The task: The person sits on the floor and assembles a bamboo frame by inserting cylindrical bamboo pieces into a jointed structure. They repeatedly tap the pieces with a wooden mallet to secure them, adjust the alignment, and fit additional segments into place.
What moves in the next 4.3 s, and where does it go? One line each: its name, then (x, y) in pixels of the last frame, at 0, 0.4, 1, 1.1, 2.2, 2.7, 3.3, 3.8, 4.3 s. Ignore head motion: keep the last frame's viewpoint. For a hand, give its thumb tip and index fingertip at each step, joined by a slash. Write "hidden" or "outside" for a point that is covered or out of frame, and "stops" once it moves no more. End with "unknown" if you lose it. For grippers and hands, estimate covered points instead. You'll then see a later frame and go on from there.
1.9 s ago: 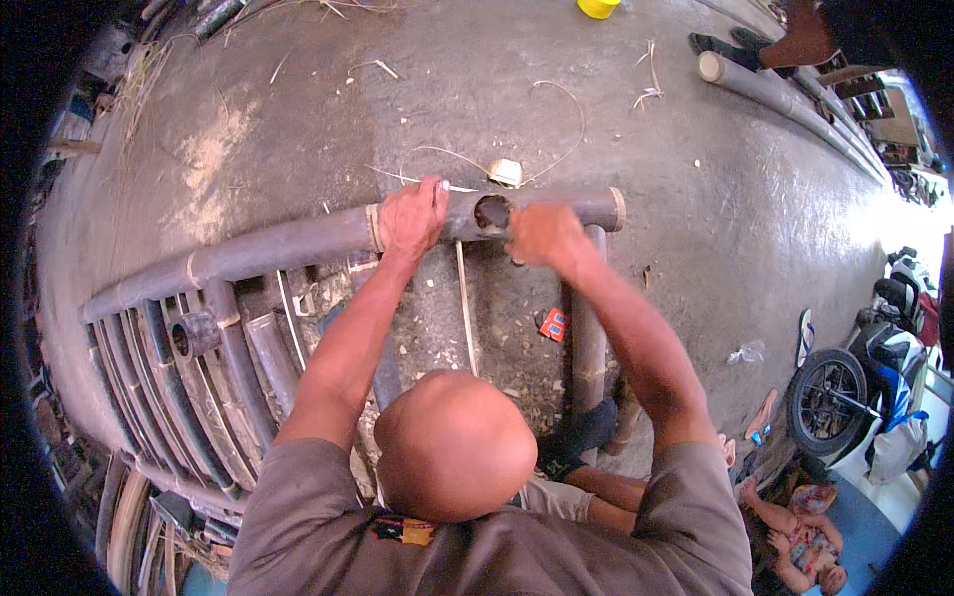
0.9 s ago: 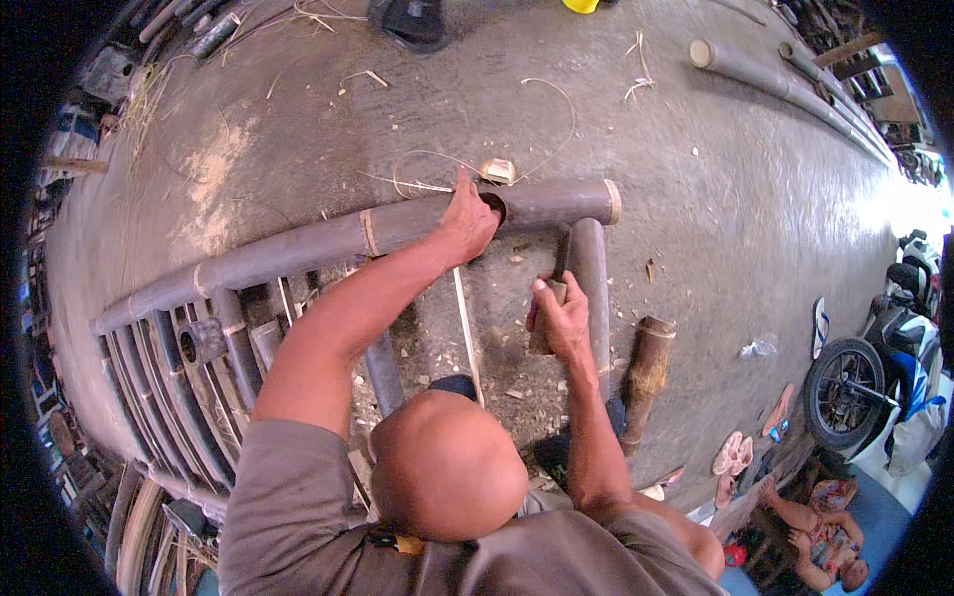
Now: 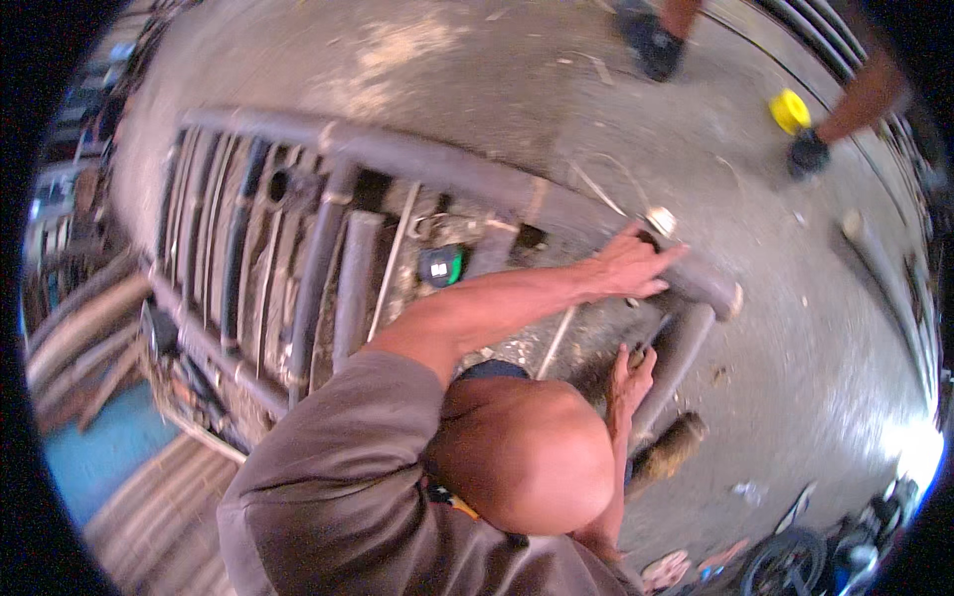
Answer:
curved knife with wooden handle: (638, 358) (617, 338) (628, 318) (629, 318) (618, 350) (618, 350) (618, 350) (618, 350) (632, 352)
short gray bamboo tube with white end: (356, 286) (356, 286) (371, 227) (393, 215) (724, 203) (703, 235) (712, 234) (520, 168) (394, 304)
left hand: (660, 285)/(681, 246) (443, 240)/(418, 214) (351, 190)/(396, 189) (373, 172)/(421, 175) (725, 244)/(712, 166) (699, 282)/(699, 210) (678, 292)/(687, 214) (552, 179)/(500, 126) (401, 321)/(370, 280)
right hand: (622, 347)/(643, 345) (604, 350)/(637, 340) (623, 328)/(652, 309) (624, 327)/(653, 308) (697, 293)/(709, 283) (827, 157)/(875, 90) (829, 236)/(794, 176) (630, 328)/(654, 325) (620, 349)/(632, 335)

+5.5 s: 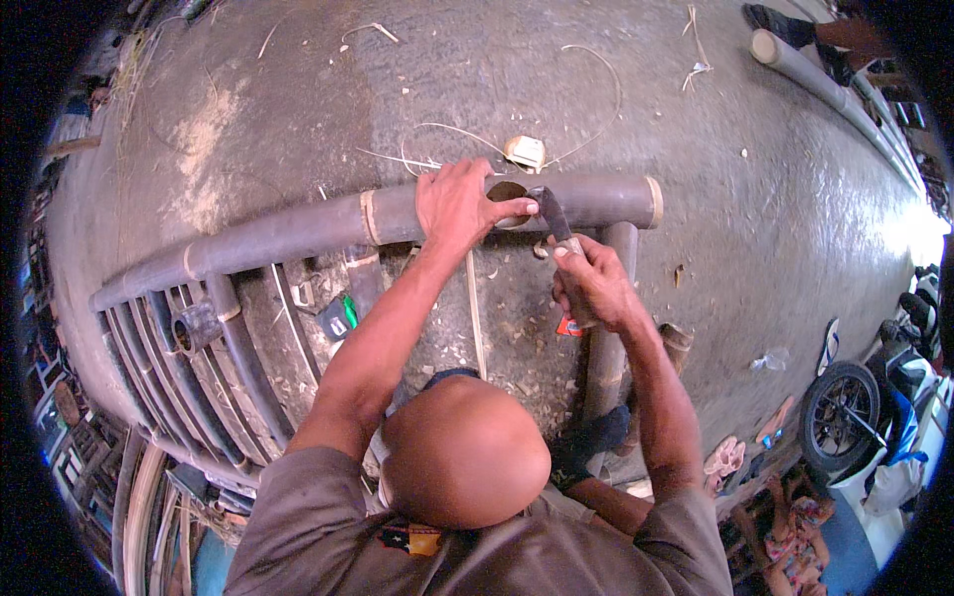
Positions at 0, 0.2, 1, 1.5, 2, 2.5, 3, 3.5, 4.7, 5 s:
curved knife with wooden handle: (565, 243) (570, 229) (496, 264) (470, 240) (484, 258) (550, 246) (547, 234) (466, 248) (556, 207) (546, 76)
left hand: (536, 213)/(482, 181) (532, 206)/(486, 184) (483, 231)/(487, 170) (481, 211)/(483, 177) (502, 217)/(487, 174) (520, 209)/(482, 179) (458, 170)/(450, 149) (440, 177)/(432, 161) (508, 160)/(509, 120) (502, 30)/(545, 87)
right hand: (558, 251)/(551, 258) (567, 241)/(565, 249) (487, 295)/(503, 261) (445, 236)/(456, 229) (471, 254)/(469, 245) (543, 270)/(549, 245) (537, 253)/(539, 235) (453, 227)/(455, 236) (567, 245)/(567, 193) (527, 40)/(545, 32)

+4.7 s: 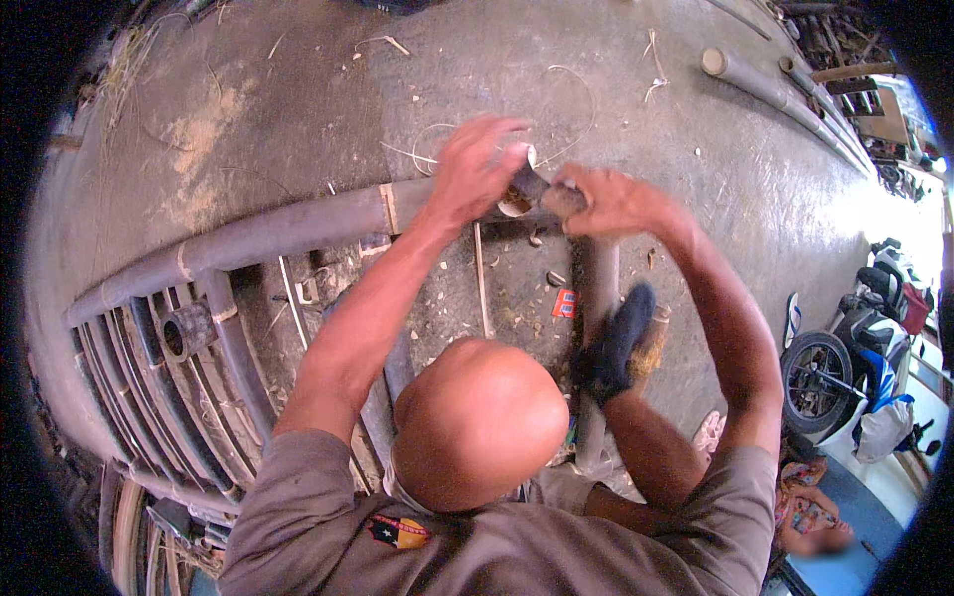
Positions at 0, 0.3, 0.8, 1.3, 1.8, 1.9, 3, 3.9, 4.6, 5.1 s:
curved knife with wooden handle: (553, 195) (550, 84) (504, 147) (499, 144) (495, 141) (480, 152) (575, 256) (549, 309) stops
short gray bamboo tube with white end: hidden hidden hidden hidden hidden hidden (324, 393) (329, 342) (468, 229) (545, 157)
left hand: (527, 149)/(522, 120) (527, 48)/(547, 96) (467, 112)/(504, 120) (594, 156)/(578, 194) (483, 118)/(478, 127) (469, 134)/(477, 149) (416, 215)/(413, 207) (340, 319)/(307, 300) (458, 168)/(434, 144) (566, 130)/(503, 70)
right hand: (569, 222)/(562, 182) (548, 58)/(550, 53) (450, 102)/(460, 99) (607, 160)/(607, 164) (462, 89)/(462, 94) (426, 111)/(428, 114) (624, 223)/(611, 222) (647, 301)/(654, 299) (610, 363)/(649, 359) (613, 372)/(639, 373)

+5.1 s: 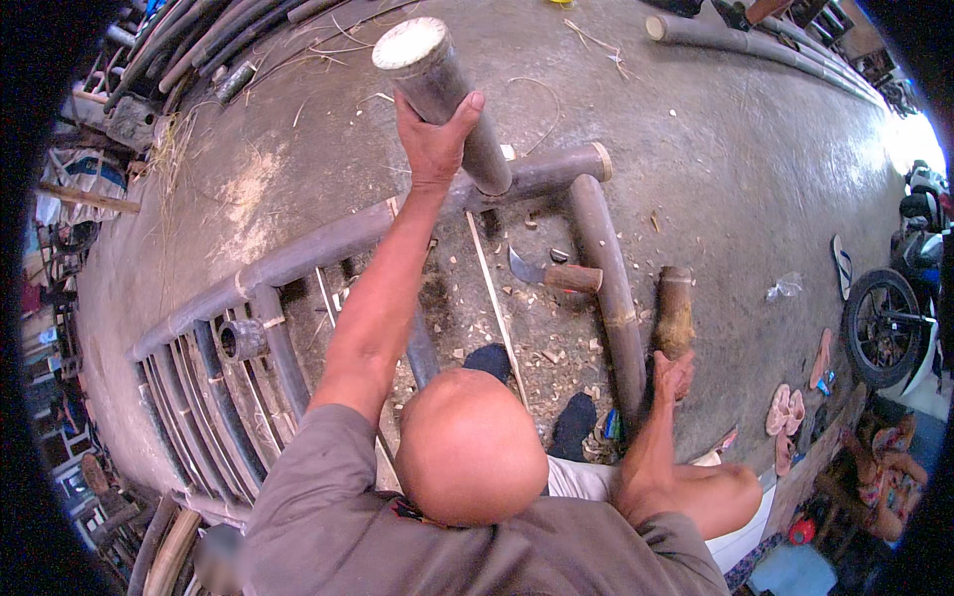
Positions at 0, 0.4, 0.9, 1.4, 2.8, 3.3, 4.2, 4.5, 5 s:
short gray bamboo tube with white end: (446, 107) (484, 102) (497, 116) (494, 115) (498, 125) stops
worn wooden mallet club: (674, 331) (708, 258) (554, 61) (616, 43) (665, 329) (656, 318) (656, 307) stops
left hand: (480, 97)/(429, 76) (527, 111)/(475, 78) (538, 121)/(486, 84) (530, 128)/(478, 86) (446, 355)/(435, 312) (442, 342)/(431, 305) (444, 329)/(423, 303) (453, 343)/(429, 309) (440, 241)/(427, 191)
right hand: (658, 355)/(688, 353) (685, 273)/(712, 261) (586, 118)/(600, 32) (577, 47)/outside (655, 365)/(687, 332) (649, 358)/(678, 328) (698, 64)/(664, 57) (686, 45)/(616, 24) (517, 25)/(476, 45)

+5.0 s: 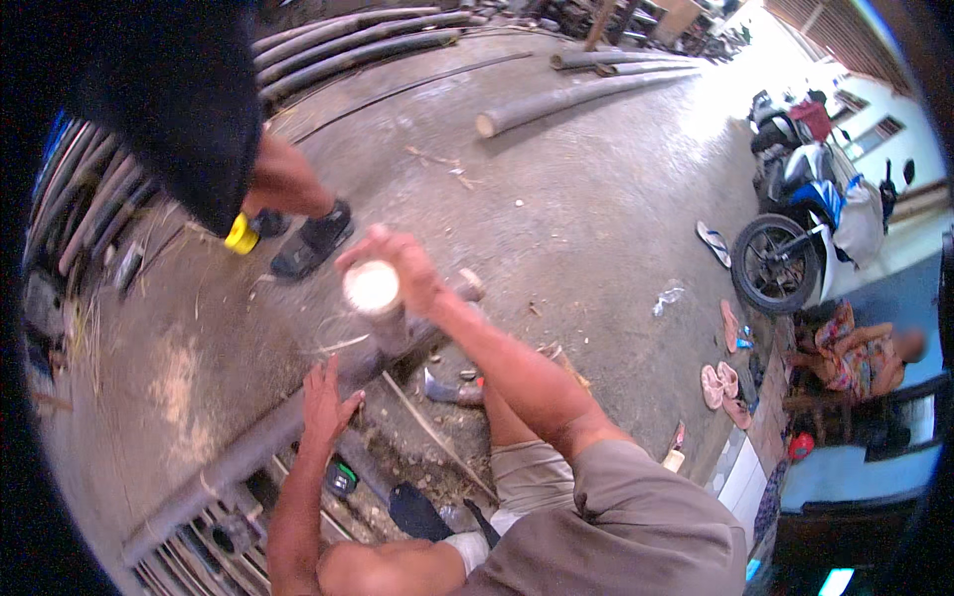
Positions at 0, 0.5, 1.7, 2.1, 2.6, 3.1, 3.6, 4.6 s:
short gray bamboo tube with white end: (382, 313) (359, 329) (367, 308) (367, 308) (378, 341) (442, 394) (326, 539) (369, 573)
left hand: (362, 401)/(333, 360) (362, 404)/(345, 367) (375, 395)/(364, 349) (369, 391)/(359, 345) (373, 393)/(363, 345) (401, 385)/(384, 345) (360, 552)/(332, 560) (389, 571)/(366, 587)
right hand: (378, 224)/(345, 242) (360, 274)/(320, 276) (422, 303)/(363, 320) (402, 306)/(363, 321) (457, 380)/(398, 369) (557, 269)/(484, 291) (446, 316)/(450, 291) (531, 342)/(544, 324)

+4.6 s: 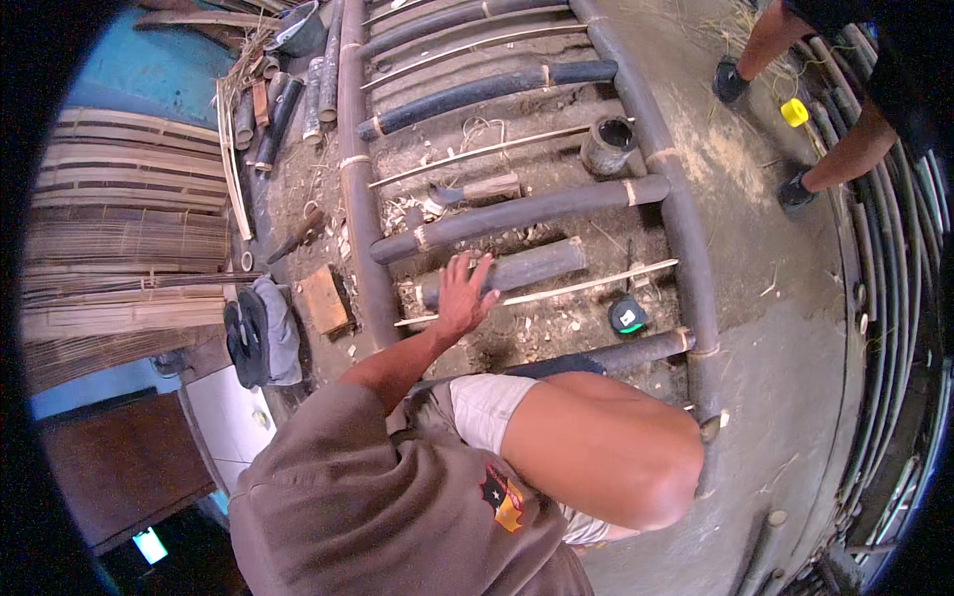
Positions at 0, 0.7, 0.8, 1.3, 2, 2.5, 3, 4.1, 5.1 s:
worn wooden mallet club: hidden (717, 398) (684, 379) (609, 342) (604, 349) (592, 359) (596, 356) (636, 361) (666, 535)
split bamboo piece: hidden hidden hidden (327, 424) (327, 424) (356, 442) (367, 393) hidden hidden
left hand: (492, 292)/(483, 255) (405, 298)/(364, 275) (409, 299)/(365, 276) (382, 303)/(374, 269) (393, 311)/(369, 282) (363, 411)/(332, 419) (395, 388)/(390, 370) (512, 282)/(515, 242) (602, 550)/(604, 541)
right hand: (637, 517)/(637, 526) (699, 465)/(734, 465) (683, 439)/(723, 431) (485, 363)/(512, 321) (441, 370)/(459, 326) (431, 370)/(449, 325) (424, 365)/(442, 319) (610, 389)/(648, 389) (441, 530)/(422, 536)

